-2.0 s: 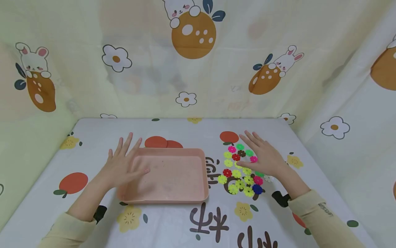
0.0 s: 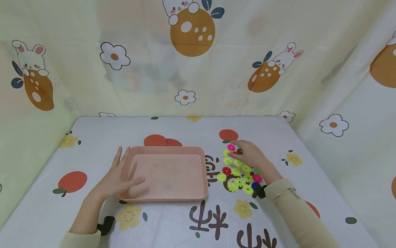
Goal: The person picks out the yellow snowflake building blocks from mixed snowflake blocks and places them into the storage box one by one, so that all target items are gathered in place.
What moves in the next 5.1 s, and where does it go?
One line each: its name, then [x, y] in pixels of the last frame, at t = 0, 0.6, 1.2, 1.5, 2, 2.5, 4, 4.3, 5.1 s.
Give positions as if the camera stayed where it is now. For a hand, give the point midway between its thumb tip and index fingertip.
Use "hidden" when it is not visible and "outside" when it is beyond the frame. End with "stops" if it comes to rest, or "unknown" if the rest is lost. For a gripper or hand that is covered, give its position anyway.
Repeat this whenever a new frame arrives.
yellow snowflake block: [226, 153] [226, 153] [226, 153] [226, 153] [226, 153] [227, 152] [206, 148] [193, 147] [172, 151]
left hand: [145, 161] [145, 170] [148, 169] [148, 171] unknown
right hand: [235, 148] [232, 150] [231, 153] [232, 155] [232, 154] [232, 154] [211, 148] [200, 148] [180, 151]

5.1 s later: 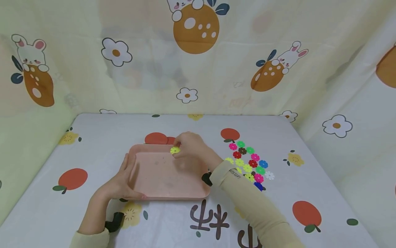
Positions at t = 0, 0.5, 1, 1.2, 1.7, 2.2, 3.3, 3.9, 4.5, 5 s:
yellow snowflake block: [174, 150] [164, 153] [158, 158] [158, 159] [158, 160] [160, 155] stops
right hand: [181, 150] [174, 155] [172, 157] [171, 158] [170, 159] [171, 157] [201, 146] [229, 156] [234, 160] [234, 161]

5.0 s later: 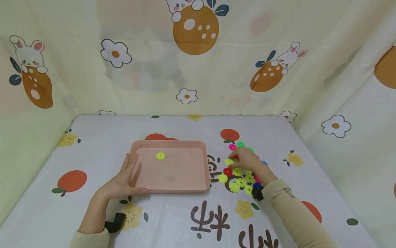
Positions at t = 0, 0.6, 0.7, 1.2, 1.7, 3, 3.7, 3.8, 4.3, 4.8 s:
yellow snowflake block: [229, 162] [229, 162] [229, 162] [228, 160] [222, 158] [191, 150] [177, 150] [175, 150] [171, 154] [170, 154]
right hand: [234, 162] [234, 162] [234, 162] [232, 161] [227, 159] [197, 150] [185, 150] [183, 151] [181, 153] [180, 153]

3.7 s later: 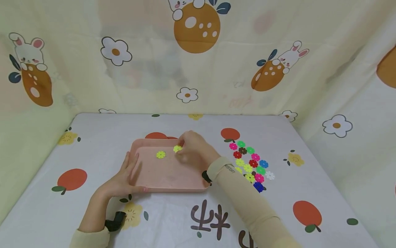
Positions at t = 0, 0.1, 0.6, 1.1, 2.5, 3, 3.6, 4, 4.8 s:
yellow snowflake block: [178, 149] [176, 149] [172, 153] stops
right hand: [185, 150] [184, 150] [182, 152] [180, 153] [179, 149] [185, 148] [201, 149] [215, 150] [236, 156]

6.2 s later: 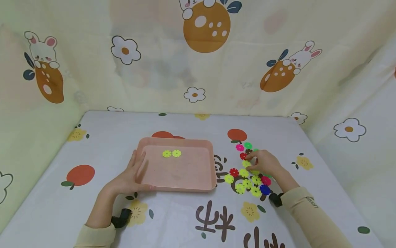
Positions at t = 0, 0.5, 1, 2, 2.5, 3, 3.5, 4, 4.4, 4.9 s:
yellow snowflake block: [246, 164] [246, 164] [246, 164] [246, 164] [246, 161] [240, 157] [229, 152] [216, 149] [206, 148] [195, 150]
right hand: [250, 164] [250, 164] [250, 165] [251, 166] [250, 162] [245, 158] [234, 153] [221, 150] [212, 149] [201, 151]

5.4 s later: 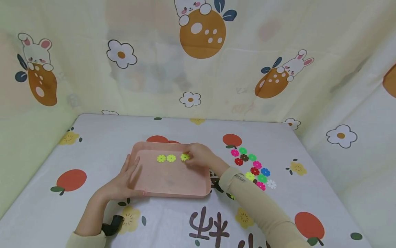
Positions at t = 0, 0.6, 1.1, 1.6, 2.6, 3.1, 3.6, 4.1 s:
right hand: [192, 157] [188, 158] [188, 158] [191, 157] [209, 155] [222, 158] [228, 167] [228, 177]

